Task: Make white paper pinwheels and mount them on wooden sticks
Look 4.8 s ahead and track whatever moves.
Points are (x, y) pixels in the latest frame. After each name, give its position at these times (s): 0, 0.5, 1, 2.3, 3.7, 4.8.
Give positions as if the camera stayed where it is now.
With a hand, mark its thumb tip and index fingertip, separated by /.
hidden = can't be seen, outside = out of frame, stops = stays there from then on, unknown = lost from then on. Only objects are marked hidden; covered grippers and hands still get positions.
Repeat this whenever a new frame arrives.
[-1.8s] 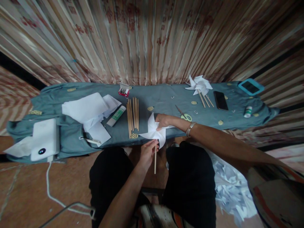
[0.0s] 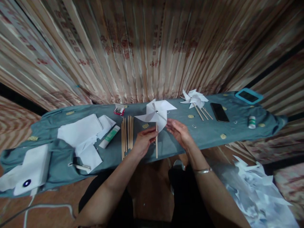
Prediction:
white paper pinwheel: (156, 113) (161, 114) (161, 113) (160, 112) (162, 114) (161, 112)
small metal thumbtack: (156, 111) (162, 113) (162, 113) (160, 111) (163, 113) (161, 112)
right hand: (171, 123)/(168, 121) (170, 121)/(170, 120) (165, 124)/(164, 124) (167, 126)/(167, 130) (176, 121)/(175, 121) (167, 129)/(166, 133)

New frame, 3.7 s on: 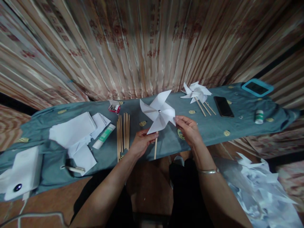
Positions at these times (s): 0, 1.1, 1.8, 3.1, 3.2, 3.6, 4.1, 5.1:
white paper pinwheel: (159, 111) (157, 110) (160, 111) (169, 118) (169, 118) (168, 118) (169, 119) (167, 117)
wooden stick: (157, 137) (156, 132) (158, 135) (161, 142) stops
small metal thumbtack: (159, 111) (157, 109) (161, 111) (169, 118) (168, 118) (168, 118) (170, 118) (167, 116)
left hand: (160, 136)/(157, 133) (160, 131)/(157, 126) (161, 135)/(159, 128) (166, 142)/(164, 135) (165, 141)/(163, 135) (165, 141)/(163, 135) (166, 142)/(164, 136) (165, 140)/(164, 134)
right hand: (174, 119)/(174, 119) (163, 128)/(163, 132) (172, 122)/(168, 121) (178, 118)/(173, 121) (177, 119)/(173, 121) (179, 117)/(174, 117) (182, 115)/(172, 115) (178, 116)/(174, 117)

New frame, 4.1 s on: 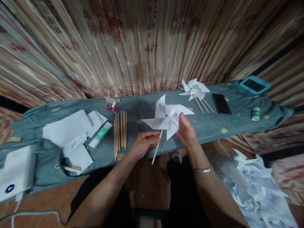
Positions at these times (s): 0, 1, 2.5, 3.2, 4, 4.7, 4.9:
white paper pinwheel: (167, 117) (164, 115) (164, 118) (168, 115) (162, 110) (171, 115) (175, 122)
wooden stick: (159, 141) (159, 139) (158, 144) (161, 139) (157, 133) (159, 136) (161, 143)
small metal thumbtack: (167, 116) (164, 114) (164, 117) (169, 115) (163, 108) (172, 115) (176, 123)
left hand: (164, 140)/(162, 134) (163, 138)/(162, 132) (163, 141)/(162, 134) (164, 143)/(164, 141) (160, 137)/(158, 134) (161, 143)/(160, 139) (162, 149)/(161, 146)
right hand: (180, 112)/(169, 112) (175, 114)/(172, 114) (167, 117)/(167, 116) (170, 116)/(171, 114) (171, 116)/(172, 116) (209, 105)/(189, 107) (198, 111)/(182, 113)

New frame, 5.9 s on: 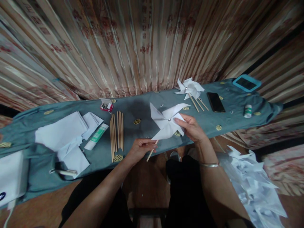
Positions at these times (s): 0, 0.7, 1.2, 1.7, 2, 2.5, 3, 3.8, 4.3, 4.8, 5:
white paper pinwheel: (169, 120) (160, 113) (164, 115) (162, 114) (166, 117) (164, 118) (162, 117) (161, 117) (157, 121) (150, 124) (150, 124)
wooden stick: (156, 142) (154, 135) (156, 138) (154, 136) (154, 136) (148, 136) (149, 131) (147, 129) hidden hidden hidden
small metal thumbtack: (170, 120) (161, 112) (165, 115) (163, 113) (168, 117) (166, 120) (163, 117) hidden hidden (151, 125) (150, 127)
left hand: (159, 146)/(158, 143) (157, 139)/(156, 137) (158, 142)/(157, 139) (156, 140)/(155, 138) (156, 141)/(155, 138) (150, 137)/(151, 136) (149, 134)/(151, 131) (145, 130)/(148, 130) (145, 130)/(148, 129) (149, 125)/(148, 123) (151, 128)/(148, 124)
right hand: (174, 120)/(170, 117) (165, 124)/(161, 122) (177, 111)/(177, 108) (178, 112)/(180, 107) (172, 117)/(173, 105) (166, 120)/(169, 120) (163, 118)/(165, 117) (161, 117)/(163, 116) (158, 122)/(160, 122) (152, 127)/(154, 127) (150, 127)/(152, 127)

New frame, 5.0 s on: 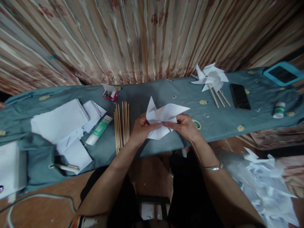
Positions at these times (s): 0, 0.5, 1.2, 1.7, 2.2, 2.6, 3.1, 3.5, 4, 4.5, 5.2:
white paper pinwheel: (162, 120) (160, 120) (156, 117) (156, 118) (156, 118) (156, 119) (152, 116) (157, 119) (158, 120) stops
small metal thumbtack: (162, 123) (160, 123) (157, 119) (158, 121) (158, 122) (157, 123) hidden hidden hidden hidden hidden
left hand: (164, 126)/(160, 119) (162, 125)/(158, 120) (157, 120)/(154, 118) (159, 122)/(156, 119) (159, 122)/(156, 119) (158, 123)/(156, 120) (153, 119)/(149, 117) (160, 123)/(157, 119) stops
right hand: (163, 124)/(165, 123) (161, 124)/(163, 122) (162, 120)/(172, 108) (161, 123)/(157, 122) (161, 124)/(158, 123) (160, 126)/(158, 127) (172, 125)/(170, 125) (167, 124)/(163, 117) (167, 125)/(166, 123) (167, 123)/(165, 123) (171, 118)/(169, 121)

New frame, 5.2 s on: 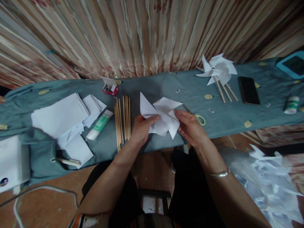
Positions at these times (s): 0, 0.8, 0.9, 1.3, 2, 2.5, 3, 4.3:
white paper pinwheel: (161, 115) (162, 117) (162, 117) (163, 117) (164, 117) (164, 118) (166, 120) (165, 122)
left hand: (162, 117)/(158, 113) (161, 119)/(160, 116) (159, 120)/(160, 117) (159, 117)/(161, 119) (163, 117)/(162, 118) (164, 119)/(162, 120) (164, 122)/(161, 124) (163, 126)/(161, 124)
right hand: (174, 112)/(171, 115) (169, 117)/(171, 119) (169, 117)/(172, 119) (174, 116)/(174, 118) (173, 118)/(173, 118) (170, 121)/(172, 123) (169, 123)/(170, 125) (170, 125)/(177, 132)

